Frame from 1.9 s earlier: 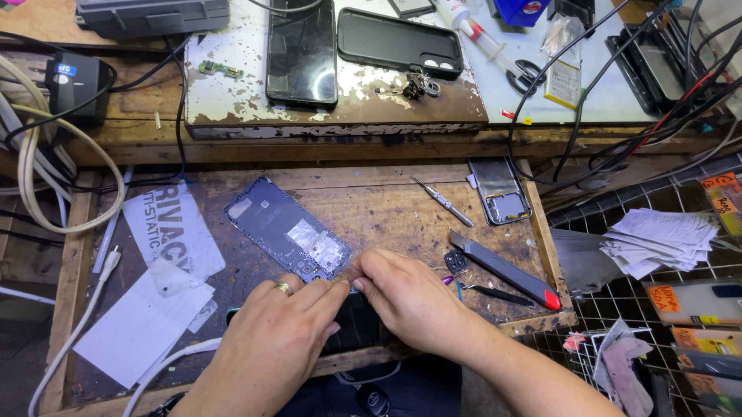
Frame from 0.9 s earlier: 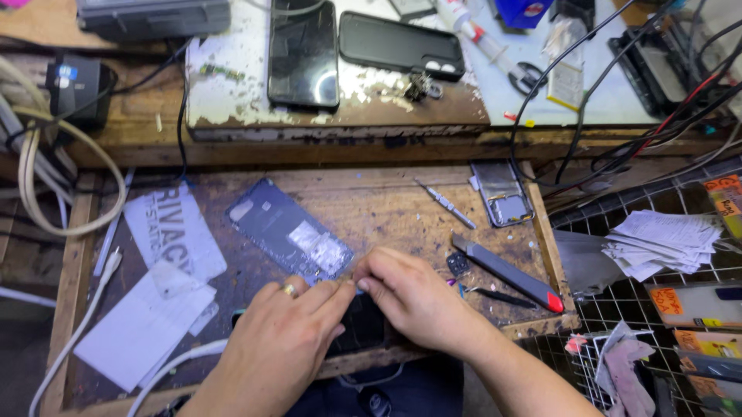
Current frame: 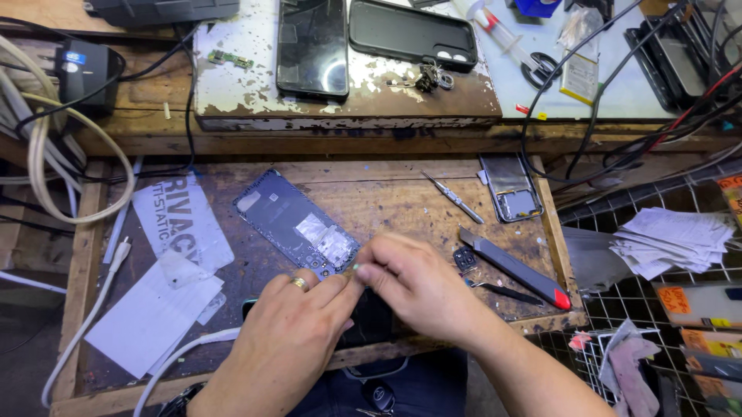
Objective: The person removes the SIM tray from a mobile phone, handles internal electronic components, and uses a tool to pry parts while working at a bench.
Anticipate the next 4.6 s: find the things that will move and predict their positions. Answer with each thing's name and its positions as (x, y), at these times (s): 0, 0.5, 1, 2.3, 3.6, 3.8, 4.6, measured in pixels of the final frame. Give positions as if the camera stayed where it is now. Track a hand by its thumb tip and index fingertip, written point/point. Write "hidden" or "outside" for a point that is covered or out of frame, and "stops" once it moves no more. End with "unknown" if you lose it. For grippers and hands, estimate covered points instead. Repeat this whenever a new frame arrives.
small SIM tray: (355, 268) (382, 248) (372, 249) (380, 222) (381, 213) stops
left hand: (347, 327)/(356, 280) (347, 327)/(354, 280) (362, 268)/(356, 249) (376, 222)/(377, 214) (375, 214)/(376, 214) stops
right hand: (366, 270)/(372, 266) (391, 242)/(381, 244) (386, 245)/(377, 245) (392, 219)/(383, 216) (390, 207)/(382, 213) stops

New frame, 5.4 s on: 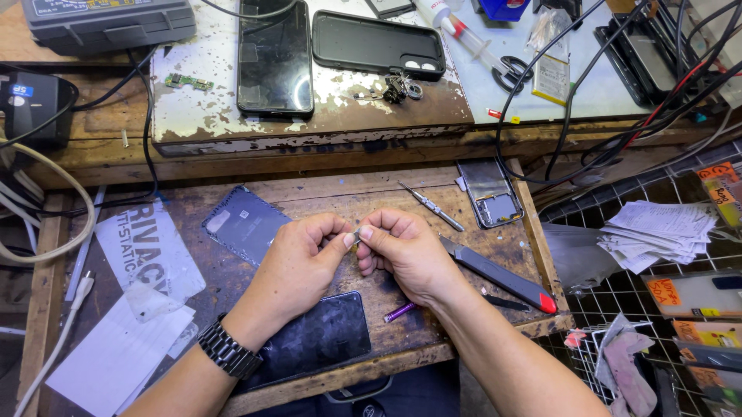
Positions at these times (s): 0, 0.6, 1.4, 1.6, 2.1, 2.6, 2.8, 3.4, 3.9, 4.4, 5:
left hand: (352, 236)/(355, 240) (349, 234)/(352, 225) (353, 231)/(360, 235) (354, 231)/(362, 237) (354, 231)/(363, 235) (354, 231)/(364, 235) (355, 231)/(365, 235) (355, 229)/(363, 230) (358, 229)/(364, 233) (357, 230)/(364, 233) (354, 229)/(364, 227)
right hand: (364, 228)/(361, 234) (381, 220)/(373, 219) (375, 224)/(367, 233) (374, 224)/(366, 233) (375, 225)/(367, 233) (376, 224)/(368, 233) (376, 224)/(369, 233) (377, 222)/(370, 227) (377, 223)/(370, 232) (377, 224)/(370, 233) (381, 224)/(371, 224)

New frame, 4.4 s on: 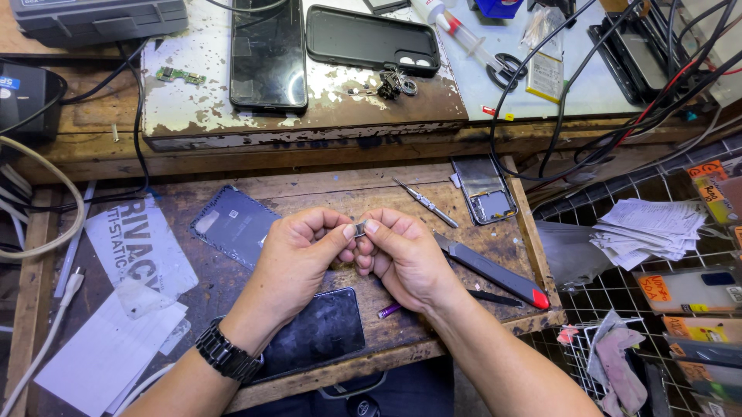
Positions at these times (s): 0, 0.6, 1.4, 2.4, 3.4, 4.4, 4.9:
teal-edged smartphone: (291, 336) (291, 336) (291, 336) (291, 336) (287, 341) (288, 375) (288, 374)
small SIM tray: (359, 229) (357, 226) (363, 277) (351, 280) (373, 280) (357, 344) (362, 341)
white charging cable: (146, 382) (146, 382) (146, 382) (146, 382) (145, 388) (138, 416) (134, 415)
left hand: (350, 228)/(357, 231) (347, 227)/(357, 225) (353, 292)/(356, 262) (346, 292)/(342, 293) (323, 357)/(316, 288) (319, 382)/(324, 344) (321, 382)/(324, 344)
right hand: (370, 222)/(363, 231) (374, 222)/(364, 222) (381, 290)/(374, 272) (366, 293)/(363, 280) (386, 277)/(380, 273) (371, 365)/(362, 348) (369, 366)/(361, 346)

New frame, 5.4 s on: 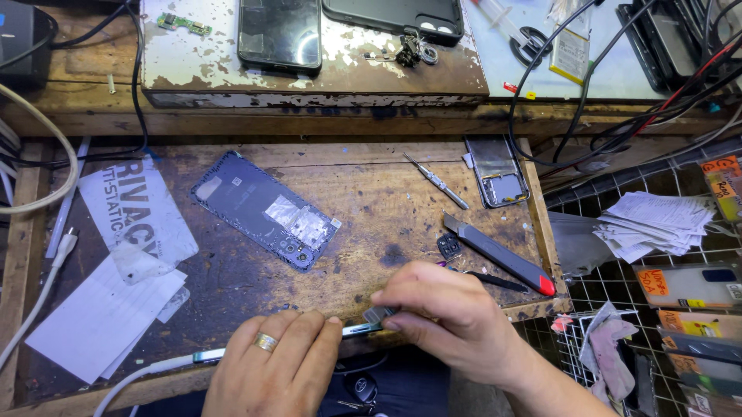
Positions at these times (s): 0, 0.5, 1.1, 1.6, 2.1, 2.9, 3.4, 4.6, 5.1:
small SIM tray: (378, 314) (362, 322) hidden hidden hidden hidden hidden (358, 323) (357, 322)
white charging cable: (131, 378) (130, 378) (123, 387) (118, 381) (120, 381) (116, 384) (117, 381) (112, 379) (111, 375)
right hand: (390, 325)/(381, 305) (370, 325)/(378, 316) (372, 346)/(371, 330) (368, 329)/(362, 312) (368, 335)/(359, 322) (372, 339)/(363, 327) (369, 337)/(362, 326) (375, 333)/(368, 319) (373, 344)/(365, 325)

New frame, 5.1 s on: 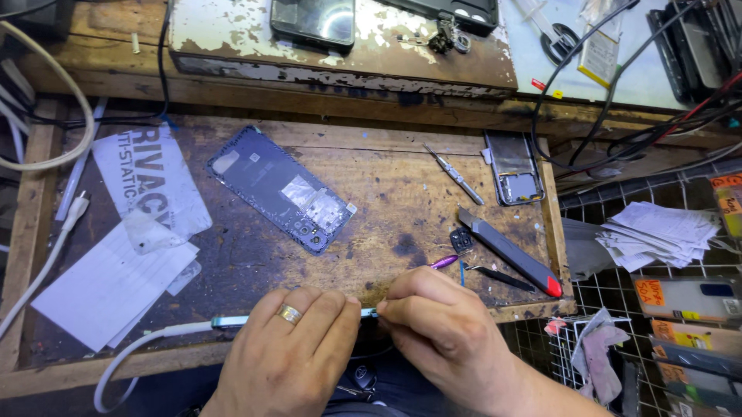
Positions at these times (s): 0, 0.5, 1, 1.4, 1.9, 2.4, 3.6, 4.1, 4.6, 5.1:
teal-edged smartphone: (305, 320) (306, 322) (307, 325) (306, 327) (307, 322) (305, 320) (307, 313) (328, 317) (318, 332) (305, 336)
white charging cable: (136, 344) (137, 341) (135, 344) (133, 352) (133, 346) (130, 346) (135, 338) (164, 389) (156, 393) (124, 391)
left hand: (344, 342)/(349, 299) (346, 342)/(353, 304) (350, 344)/(356, 304) (348, 338)/(353, 312) (348, 339)/(355, 309) (349, 339)/(355, 310) (348, 331)/(362, 296) (370, 306)/(378, 284) (369, 316)/(357, 309) (355, 339)/(350, 324)
right hand: (388, 334)/(382, 314) (386, 325)/(389, 324) (383, 329)/(387, 325) (387, 319)/(383, 320) (384, 317)/(389, 316) (385, 319)/(391, 314) (397, 314)/(391, 290) (406, 296)/(395, 284) (398, 311)/(393, 291) (385, 327)/(382, 300)

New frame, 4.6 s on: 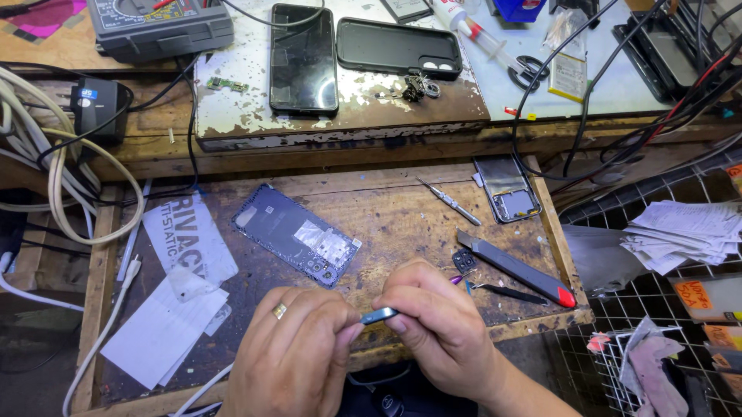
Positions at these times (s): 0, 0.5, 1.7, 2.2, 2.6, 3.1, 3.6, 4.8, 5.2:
teal-edged smartphone: (320, 341) (311, 345) (307, 347) (308, 345) (313, 331) (315, 332) (320, 328) (382, 298) (380, 311)
white charging cable: (202, 390) (180, 390) (178, 387) (172, 392) hidden hidden hidden (361, 389) (359, 401)
left hand: (359, 325)/(348, 319) (352, 345)/(345, 332) (347, 345)/(341, 332) (342, 351)/(342, 333) (343, 326)/(342, 326) (347, 325)/(340, 320) (350, 324)/(341, 316) (345, 268)/(340, 270) (338, 277)/(330, 284)
right hand: (386, 319)/(380, 304) (376, 333)/(371, 311) (367, 340)/(363, 318) (369, 337)/(364, 316) (370, 324)/(362, 306) (368, 324)/(363, 310) (368, 321)/(365, 308) (405, 240)/(396, 216) (396, 256)/(385, 242)

